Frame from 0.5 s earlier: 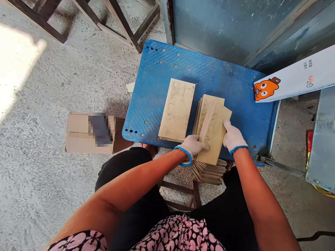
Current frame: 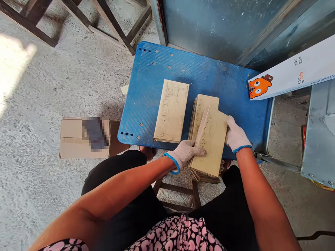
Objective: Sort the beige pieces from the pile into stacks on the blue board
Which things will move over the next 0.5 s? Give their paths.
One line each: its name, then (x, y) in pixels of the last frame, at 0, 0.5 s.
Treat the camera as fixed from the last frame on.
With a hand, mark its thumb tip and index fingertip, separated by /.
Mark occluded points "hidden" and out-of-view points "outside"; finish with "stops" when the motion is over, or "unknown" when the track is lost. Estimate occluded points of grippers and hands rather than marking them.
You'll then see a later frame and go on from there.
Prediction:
bundle of beige wooden sheets: (210, 142) (210, 149)
left hand: (210, 155)/(207, 149) (196, 172)/(196, 161)

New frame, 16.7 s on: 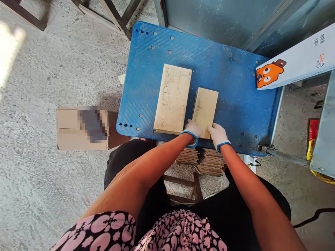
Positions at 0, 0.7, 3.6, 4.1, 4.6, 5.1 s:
bundle of beige wooden sheets: (205, 112) (205, 112) (210, 157) (201, 194) (181, 184) (178, 172)
left hand: (201, 132)/(195, 124) (204, 132)/(198, 123) (214, 173)/(212, 165) (186, 204)/(195, 195) (182, 185)/(193, 161) (171, 160)/(181, 148)
right hand: (208, 127)/(207, 129) (208, 124)/(208, 125) (239, 152)/(251, 125) (201, 204)/(197, 183) (185, 198)/(185, 185) (180, 180)/(181, 171)

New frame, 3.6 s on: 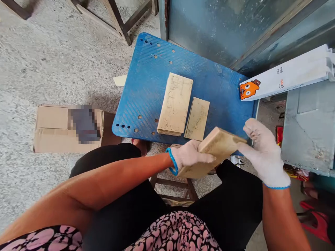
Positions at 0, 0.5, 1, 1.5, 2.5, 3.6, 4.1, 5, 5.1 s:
bundle of beige wooden sheets: (212, 151) (204, 185) (180, 183) (174, 173) hidden hidden hidden hidden hidden
bundle of beige wooden sheets: (197, 119) (197, 119) (197, 119) (197, 119) (198, 119) (199, 118) (200, 119) (217, 109) (221, 109)
left hand: (217, 163)/(213, 159) (191, 195)/(197, 188) (189, 177)/(196, 157) (177, 157)/(184, 146) (188, 159)/(193, 152) (197, 138)/(189, 131) (198, 133)/(190, 132) (212, 122)/(209, 125) (216, 113)/(214, 113)
right hand: (235, 145)/(242, 125) (204, 194)/(199, 177) (184, 196)/(183, 184) (177, 181)/(178, 173) (200, 138)/(202, 133) (200, 134)/(198, 135) (206, 130)/(204, 132) (230, 122)/(221, 123) (235, 123)/(227, 126)

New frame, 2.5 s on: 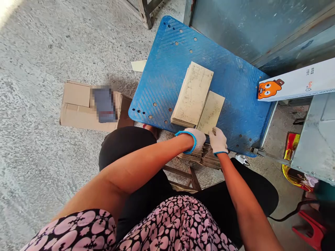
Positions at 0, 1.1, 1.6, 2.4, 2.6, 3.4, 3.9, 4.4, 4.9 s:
bundle of beige wooden sheets: (211, 113) (211, 112) (213, 113) (233, 105) (239, 105) (230, 130) (241, 164) (229, 190) (182, 166)
left hand: (199, 150)/(203, 144) (207, 131)/(200, 124) (209, 127)/(201, 125) (227, 117)/(223, 120) (234, 108)/(231, 109) (224, 132)/(226, 132) (226, 165)/(233, 165) (215, 191)/(222, 184) (200, 155)/(202, 150)
right hand: (211, 132)/(212, 128) (211, 129)/(208, 130) (217, 125)/(214, 127) (245, 120)/(236, 119) (251, 121)/(242, 123) (246, 138)/(264, 121) (244, 172)/(246, 154) (231, 195)/(229, 181) (188, 174)/(188, 170)

